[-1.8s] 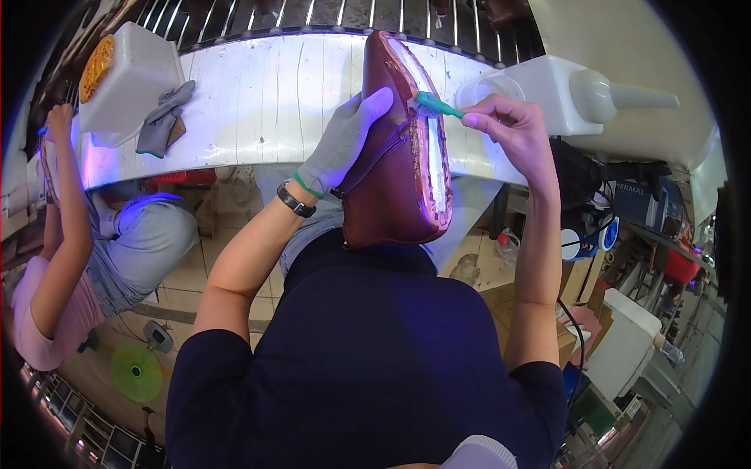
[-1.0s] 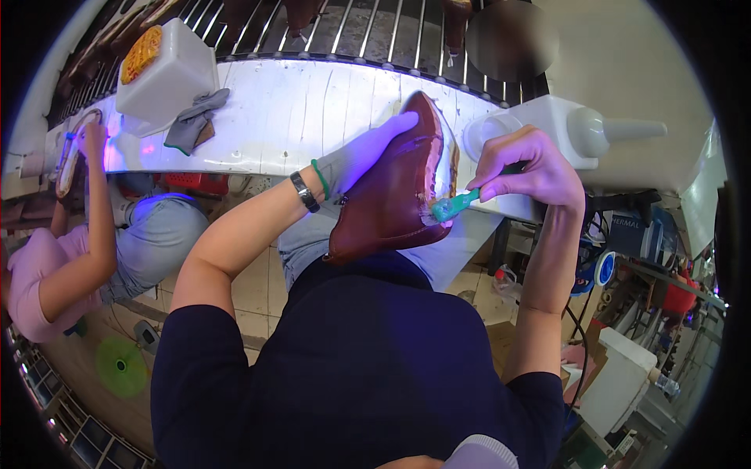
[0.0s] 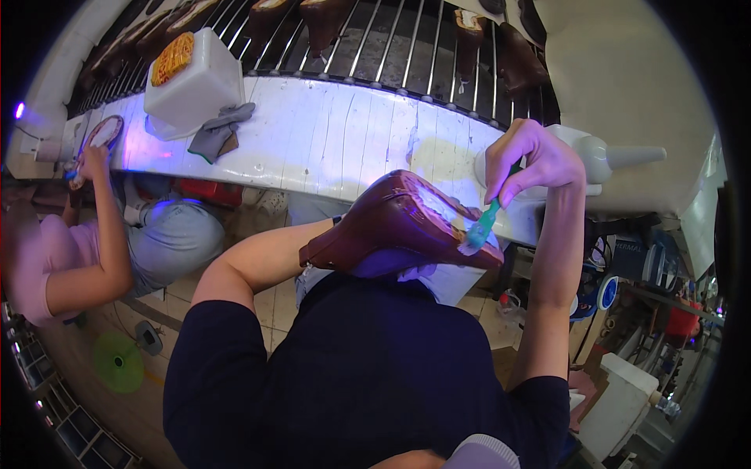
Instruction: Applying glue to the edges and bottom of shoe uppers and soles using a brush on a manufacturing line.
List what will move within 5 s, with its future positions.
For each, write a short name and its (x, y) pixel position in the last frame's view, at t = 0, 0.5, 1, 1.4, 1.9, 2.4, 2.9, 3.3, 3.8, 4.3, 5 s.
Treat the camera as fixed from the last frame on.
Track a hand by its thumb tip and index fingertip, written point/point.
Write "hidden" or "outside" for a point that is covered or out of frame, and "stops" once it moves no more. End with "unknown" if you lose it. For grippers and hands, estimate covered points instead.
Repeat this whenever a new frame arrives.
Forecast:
brown leather boot upper: (397, 225) (343, 134) (333, 85) (361, 30) (378, 40) (385, 29) (383, 8) (383, 16) stops
green glue brush: (487, 218) (492, 172) (469, 200) (463, 211) (463, 215) (462, 209) (458, 206) (446, 193) (438, 210) (443, 201) (509, 179)
brown leather boot upper: (522, 61) (522, 61) (522, 61) (522, 61) (522, 61) (522, 61) (522, 61) (522, 61) (502, 72) (534, 79) (367, 157)
left hand: (434, 248)/(463, 229) (356, 104)/(378, 104) (344, 48)/(359, 54) (342, 4)/(369, 3) (334, 3)/(359, 2) (398, 57)/(382, 42) (388, 30)/(380, 26) (492, 56)/(488, 35) (511, 49)/(486, 51) (538, 76)/(533, 48) (381, 181)/(372, 146)
right hand: (501, 206)/(489, 190) (500, 180)/(490, 181) (471, 206)/(457, 212) (470, 218)/(450, 222) (468, 217)/(451, 228) (469, 215)/(451, 221) (464, 214)/(446, 213) (453, 207)/(437, 197) (447, 220)/(426, 216) (449, 213)/(433, 207) (512, 199)/(518, 200)

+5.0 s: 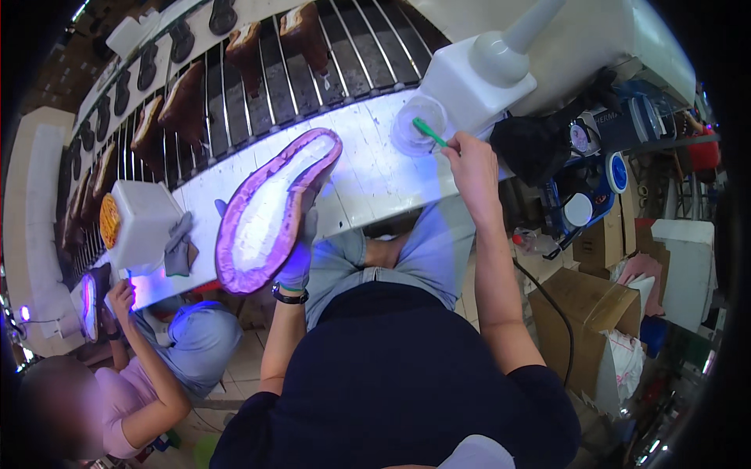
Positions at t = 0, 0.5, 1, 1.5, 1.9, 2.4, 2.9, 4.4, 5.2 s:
green glue brush: (432, 134) (431, 131) (440, 133) (349, 239) (360, 175) (365, 135) (355, 206) (315, 136) (355, 141)
brown leather boot upper: (277, 211) (297, 232) (325, 223) (341, 223) (343, 223) (341, 221) (337, 217) (322, 170) (314, 150)
left hand: (311, 216)/(283, 194) (322, 240)/(293, 217) (352, 234)/(322, 208) (361, 229)/(328, 203) (361, 226)/(326, 201) (363, 222)/(323, 198) (363, 213)/(318, 191) (322, 220)/(347, 151) (311, 188)/(320, 141)
right hand: (447, 151)/(455, 147) (443, 145)/(446, 145) (438, 130)/(430, 128) (362, 245)/(356, 228) (375, 190)/(376, 182) (380, 146)/(384, 146) (372, 215)/(370, 208) (350, 130)/(340, 112) (375, 134)/(372, 124)

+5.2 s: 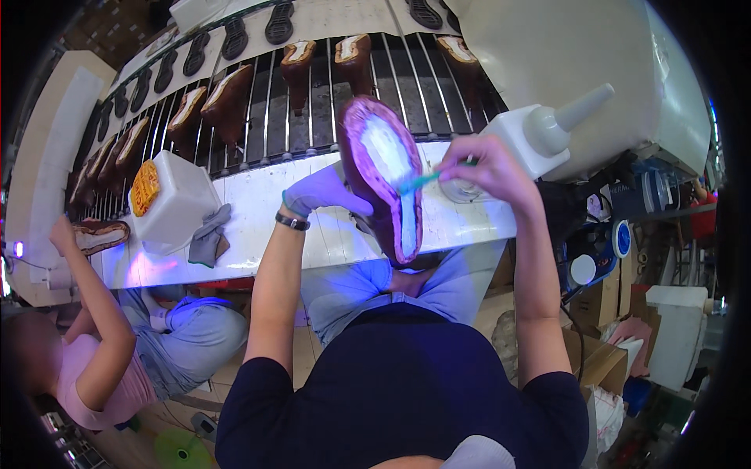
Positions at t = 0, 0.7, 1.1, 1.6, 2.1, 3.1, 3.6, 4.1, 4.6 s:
green glue brush: (425, 179) (472, 184) (478, 182) (433, 212) (411, 165) (430, 190) (425, 191) (442, 242) (425, 207)
brown leather boot upper: (383, 178) (374, 244) (372, 236) (382, 223) (389, 221) (391, 228) (386, 220) (384, 216) (382, 223)
left hand: (370, 211)/(383, 171) (335, 212)/(380, 209) (338, 203)/(372, 199) (347, 174)/(372, 174) (370, 188)/(379, 178) (375, 193)/(381, 177) (360, 181)/(372, 172) (356, 169)/(374, 168) (356, 168)/(378, 172)
right hand: (444, 178)/(441, 168) (482, 196)/(489, 195) (484, 188)/(472, 189) (449, 215)/(447, 206) (430, 171)/(431, 167) (447, 191)/(446, 181) (446, 195)/(443, 187) (461, 242)/(456, 230) (442, 207)/(441, 203)

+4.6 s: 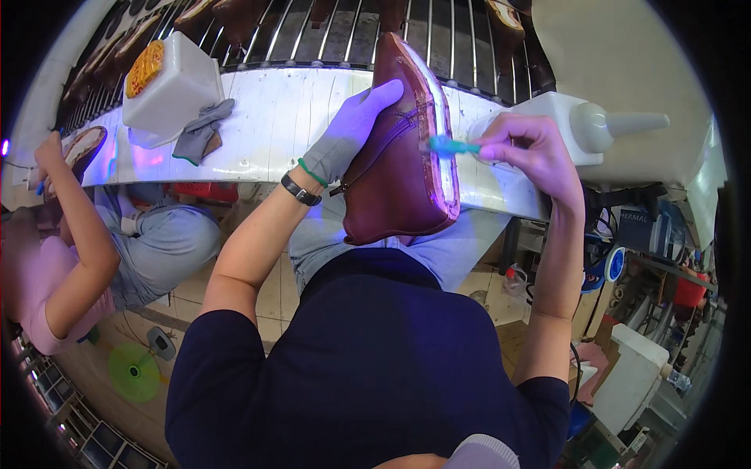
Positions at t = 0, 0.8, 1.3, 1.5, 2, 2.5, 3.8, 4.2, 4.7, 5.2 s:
green glue brush: (460, 147) (454, 187) (439, 164) (454, 185) (450, 135) (458, 169) (445, 114) (522, 130) (502, 178) (502, 178)
brown leather boot upper: (402, 152) (394, 198) (385, 210) (387, 213) (400, 183) (399, 200) (400, 182) (338, 116) (322, 119) (445, 87)
left hand: (393, 85)/(413, 99) (414, 121)/(436, 134) (451, 245)/(450, 229) (457, 245)/(461, 229) (403, 115)/(431, 127) (415, 132)/(437, 144) (470, 171)/(472, 159) (323, 93)/(358, 105) (301, 115)/(329, 99) (370, 107)/(380, 88)
right hand: (479, 153)/(478, 149) (479, 186)/(469, 163) (462, 162)/(449, 143) (474, 175)/(459, 155) (475, 145)/(470, 127) (483, 169)/(475, 152) (474, 121)/(470, 108) (521, 151)/(525, 144) (439, 201)/(468, 175) (433, 121)/(447, 105)

